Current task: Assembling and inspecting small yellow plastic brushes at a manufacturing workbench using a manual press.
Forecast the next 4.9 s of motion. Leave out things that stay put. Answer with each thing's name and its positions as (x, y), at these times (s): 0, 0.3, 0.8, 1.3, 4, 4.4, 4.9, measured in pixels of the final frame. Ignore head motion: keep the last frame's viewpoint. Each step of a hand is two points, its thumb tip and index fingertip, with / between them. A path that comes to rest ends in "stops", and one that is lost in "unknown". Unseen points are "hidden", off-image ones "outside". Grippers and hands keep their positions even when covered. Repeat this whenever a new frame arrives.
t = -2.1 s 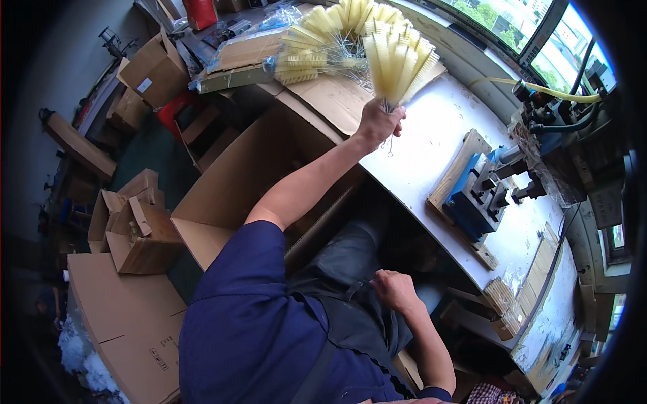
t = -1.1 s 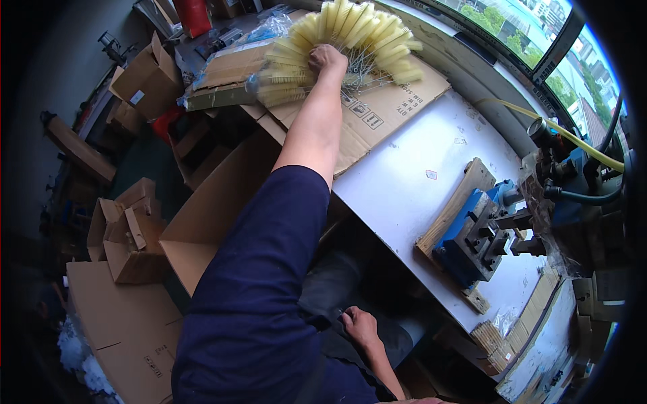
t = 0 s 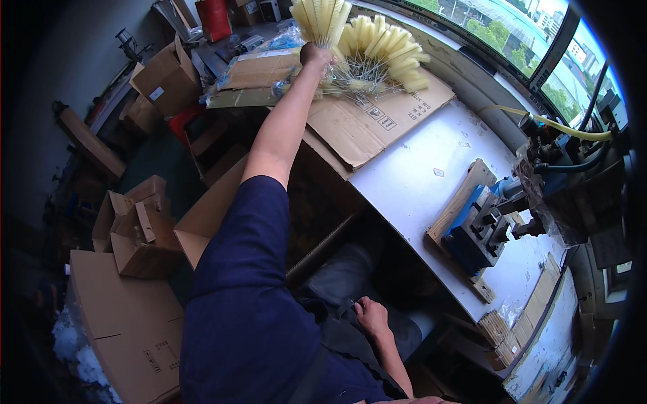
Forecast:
bunch of yellow brushes: (321, 25) (309, 33) (265, 46) (313, 87) (394, 149) (398, 149) (403, 152)
yellow wire-handled brush: hidden hidden hidden hidden (496, 221) (489, 219) (458, 211)
left hand: (333, 57)/(330, 52) (327, 64)/(323, 55) (302, 62)/(297, 57) (345, 126)/(343, 116) (413, 189)/(413, 187) (415, 191)/(415, 189) (417, 193)/(418, 193)
right hand: (357, 306)/(360, 305) (356, 306)/(361, 305) (357, 305)/(362, 304) (404, 240)/(415, 229) (494, 228)/(475, 222) (505, 219)/(477, 212) (443, 208)/(435, 206)

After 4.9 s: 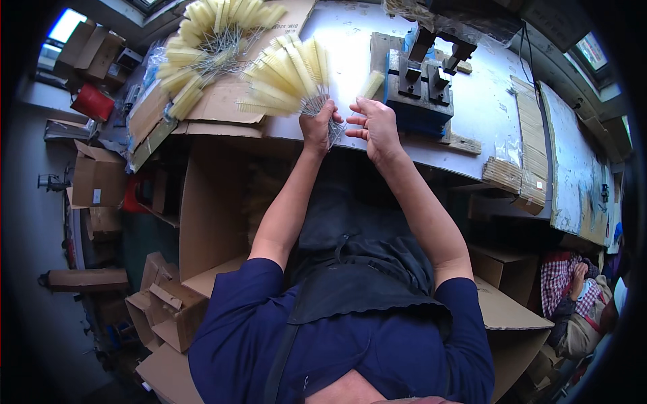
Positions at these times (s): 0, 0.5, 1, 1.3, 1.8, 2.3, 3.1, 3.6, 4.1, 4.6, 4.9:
bunch of yellow brushes: (291, 79) (297, 76) (282, 87) (306, 81) (324, 76) (300, 85) (301, 92) (330, 105) (289, 134) (287, 96) (282, 90)
yellow wire-handled brush: (370, 89) (343, 82) (348, 120) (362, 143) (399, 133) (447, 97) (463, 103) (486, 111) stops
yellow wire-handled brush: hidden hidden hidden hidden hidden hidden hidden (399, 93) (410, 90) (407, 74) (399, 73)
left hand: (331, 102)/(332, 101) (334, 101)/(334, 97) (326, 100)/(324, 97) (349, 113)/(348, 107) (369, 113)/(367, 110) (336, 102)/(337, 104) (338, 112)/(338, 108) (378, 144)/(377, 133) (344, 155)/(341, 149) (338, 118)/(334, 112) (330, 109)/(325, 103)
right hand: (360, 97)/(355, 101) (338, 96)/(353, 96) (359, 139)/(354, 146) (373, 158)/(365, 166) (399, 143)/(391, 157) (444, 106)/(436, 119) (461, 109)/(455, 122) (389, 108)/(390, 111) (412, 95)/(394, 107) (431, 71)/(398, 81) (405, 70)/(386, 80)

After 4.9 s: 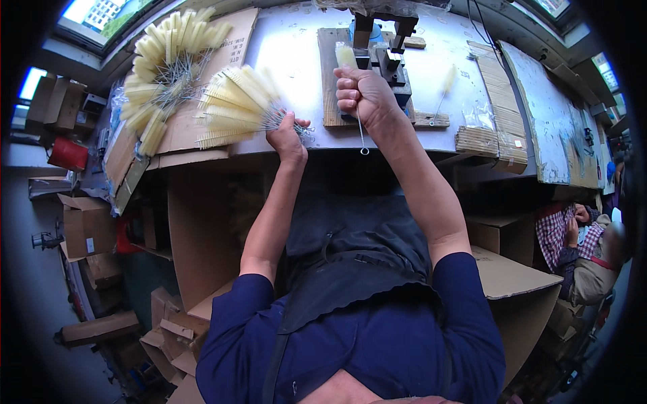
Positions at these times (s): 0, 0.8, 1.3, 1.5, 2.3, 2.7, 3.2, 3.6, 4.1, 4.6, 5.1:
bunch of yellow brushes: (241, 106) (246, 110) (257, 104) (269, 104) (244, 146) (242, 119) (240, 107) (241, 107) (243, 105) (259, 110) (274, 122)
yellow wire-handled brush: (348, 65) (396, 73) (432, 70) (432, 72) (436, 85) stops
yellow wire-handled brush: hidden hidden hidden hidden (364, 72) (359, 50) (356, 73) (397, 73) (402, 72) (412, 74) (412, 74)
left hand: (291, 114)/(285, 109) (291, 116)/(288, 114) (308, 116)/(305, 114) (320, 124)/(319, 122) (307, 148)/(308, 148) (301, 123)/(303, 124) (287, 114)/(289, 115) (285, 115)/(290, 115) (290, 115)/(290, 116) (318, 126)/(314, 124) (346, 149)/(344, 153)
right hand: (354, 60)/(338, 74) (399, 76)/(392, 90) (433, 68)/(432, 74) (417, 75)/(420, 74) (370, 73)/(361, 80) (374, 59)/(352, 71) (357, 76)/(347, 89) (398, 79)/(388, 93) (402, 78)/(394, 92) (421, 75)/(422, 77) (360, 82)/(351, 93)

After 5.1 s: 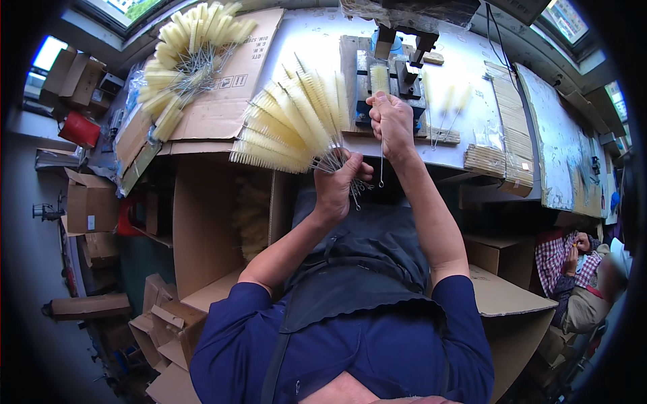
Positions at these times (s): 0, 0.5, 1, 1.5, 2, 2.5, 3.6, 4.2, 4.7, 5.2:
bunch of yellow brushes: (291, 121) (273, 114) (263, 96) (274, 100) (273, 108) (299, 118) (266, 120) (273, 106) (275, 110) (300, 120)
yellow wire-handled brush: (379, 86) (381, 55) (377, 83) (415, 85) (430, 85) (443, 100) (443, 100) (443, 100) hidden hidden
yellow wire-handled brush: hidden hidden hidden hidden hidden (362, 88) (378, 80) (417, 88) (424, 87) (437, 106)
left hand: (359, 155)/(357, 159) (335, 136)/(334, 140) (311, 114)/(315, 117) (315, 118)/(320, 116) (324, 120)/(321, 122) (361, 150)/(356, 152) (326, 136)/(324, 137) (325, 127)/(320, 118) (325, 126)/(322, 119) (362, 146)/(362, 140)
right hand: (379, 92)/(370, 102) (400, 69)/(373, 79) (379, 88)/(367, 98) (417, 88)/(410, 98) (432, 87)/(423, 97) (363, 104)/(368, 105) (378, 68)/(361, 79) (417, 91)/(408, 100) (425, 89)/(416, 98) (374, 100)/(372, 105)

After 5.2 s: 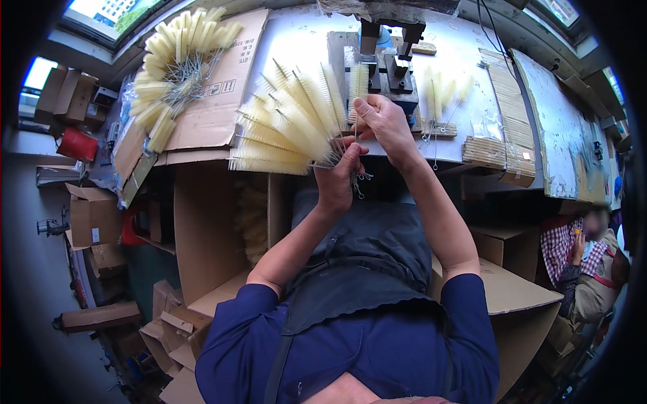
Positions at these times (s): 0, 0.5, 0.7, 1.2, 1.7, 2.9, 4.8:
bunch of yellow brushes: (289, 123) (261, 127) (259, 128) (253, 120) (272, 106) (272, 119) (264, 108)
yellow wire-handled brush: (359, 95) (368, 74) (375, 70) (363, 77) (404, 79) hidden hidden
left hand: (354, 146)/(354, 139) (327, 143)/(329, 142) (323, 141)/(325, 139) (312, 132)/(316, 131) (324, 128)/(324, 119) (324, 140)/(331, 139) (316, 129)/(312, 118)
right hand: (363, 97)/(362, 102) (374, 67)/(357, 82) (380, 64)/(357, 78) (365, 82)/(353, 93) (404, 79)/(395, 92) (380, 100)/(379, 102) (407, 79)/(393, 89)

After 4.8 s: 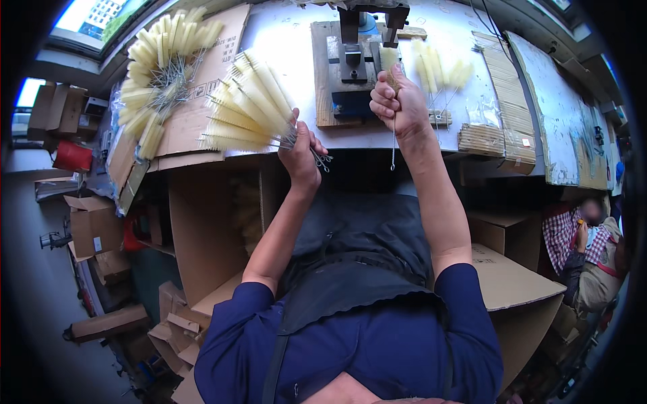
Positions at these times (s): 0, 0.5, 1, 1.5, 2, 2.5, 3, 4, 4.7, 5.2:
bunch of yellow brushes: (249, 106) (245, 105) (260, 106) (246, 151) (229, 133) (231, 127) (247, 111) (258, 102) (262, 131) (245, 124)
yellow wire-handled brush: (390, 69) (397, 69) (419, 58) hidden hidden hidden hidden hidden hidden hidden
yellow wire-handled brush: hidden hidden hidden (358, 74) (351, 65) (333, 63) (391, 67) (408, 70) stops
yellow wire-handled brush: hidden hidden hidden hidden hidden hidden hidden hidden (356, 71) (343, 49)
left hand: (303, 124)/(299, 112) (303, 123)/(301, 112) (319, 128)/(322, 127) (321, 154)/(326, 157) (296, 140)/(304, 140) (293, 134)/(300, 132) (303, 129)/(312, 124) (308, 123)/(312, 112) (328, 144)/(338, 141) (305, 137)/(317, 134)
right hand: (396, 66)/(381, 77) (405, 64)/(390, 78) (416, 64)/(418, 65) (358, 75)/(345, 89) (360, 52)/(339, 68) (337, 60)/(330, 73) (394, 71)/(387, 84) (428, 56)/(436, 60) (358, 71)/(348, 83) (372, 55)/(342, 65)

